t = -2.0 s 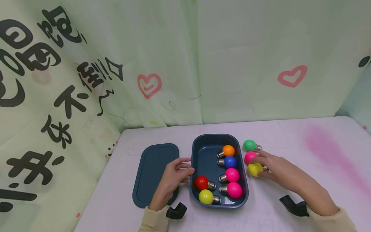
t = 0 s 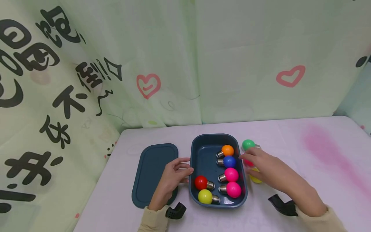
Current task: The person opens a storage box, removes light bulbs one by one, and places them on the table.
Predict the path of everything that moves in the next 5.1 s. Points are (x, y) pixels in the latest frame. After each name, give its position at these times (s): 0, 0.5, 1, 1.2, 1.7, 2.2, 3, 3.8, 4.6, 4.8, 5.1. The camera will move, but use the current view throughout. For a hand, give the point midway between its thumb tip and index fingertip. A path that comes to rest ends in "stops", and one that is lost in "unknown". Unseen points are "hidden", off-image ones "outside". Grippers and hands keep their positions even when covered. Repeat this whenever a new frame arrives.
red light bulb: (202, 183) (202, 183) (202, 183) (202, 183) (202, 183) (200, 183) (200, 180) (216, 172) (236, 172) (242, 174) (249, 176)
right hand: (245, 167) (233, 167) (219, 172) (216, 174) (206, 176) (204, 179) (203, 179) (220, 175) (239, 175) (243, 177) (249, 179)

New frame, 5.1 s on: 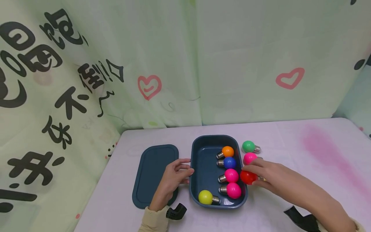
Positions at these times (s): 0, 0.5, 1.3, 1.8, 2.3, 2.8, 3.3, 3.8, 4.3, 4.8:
red light bulb: (249, 177) (258, 182) (261, 184) stops
right hand: (250, 180) (258, 186) (262, 187) (261, 185) (261, 184) (258, 183) (249, 179) (236, 182) (226, 184) (218, 189)

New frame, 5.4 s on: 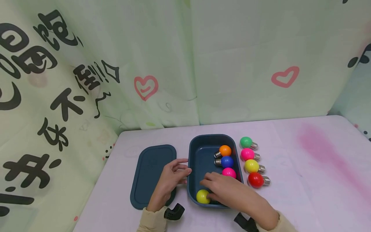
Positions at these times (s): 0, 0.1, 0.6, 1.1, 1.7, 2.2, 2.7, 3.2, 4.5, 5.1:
yellow light bulb: (203, 197) (203, 197) (201, 195) (199, 195) (202, 192) (207, 190) (219, 186) (233, 184) (259, 193) (262, 197)
right hand: (209, 193) (208, 193) (205, 193) (204, 194) (205, 192) (212, 191) (223, 188) (236, 186) (261, 195) (263, 199)

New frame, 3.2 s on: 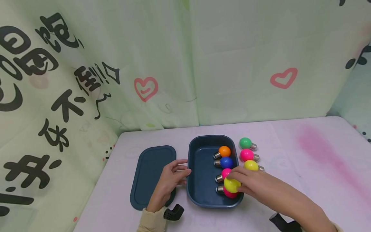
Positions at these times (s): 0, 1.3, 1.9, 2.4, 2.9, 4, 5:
yellow light bulb: (232, 184) (259, 193) (261, 197) stops
right hand: (235, 187) (260, 196) (262, 199) (263, 199) (263, 198) (258, 190) (236, 166)

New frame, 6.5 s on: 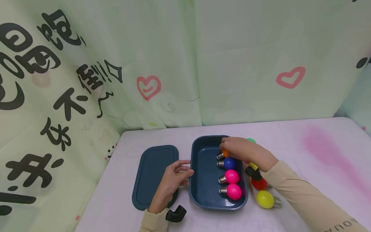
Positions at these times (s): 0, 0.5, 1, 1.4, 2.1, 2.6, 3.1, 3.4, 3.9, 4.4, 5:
orange light bulb: (224, 153) (223, 153) (227, 151) (234, 149) (254, 148) (267, 149) (273, 150) stops
right hand: (228, 154) (227, 154) (231, 153) (239, 152) (257, 152) (269, 152) (274, 153) (275, 154) (274, 154) (267, 154) (249, 155)

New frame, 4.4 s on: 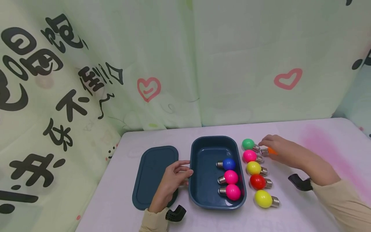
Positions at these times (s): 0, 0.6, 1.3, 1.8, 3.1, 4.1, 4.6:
blue light bulb: (227, 164) (227, 164) (227, 164) (226, 165) (223, 160) (239, 152) (252, 151)
right hand: (265, 154) (248, 156) (231, 160) (228, 161) (227, 160) (245, 156) (257, 155)

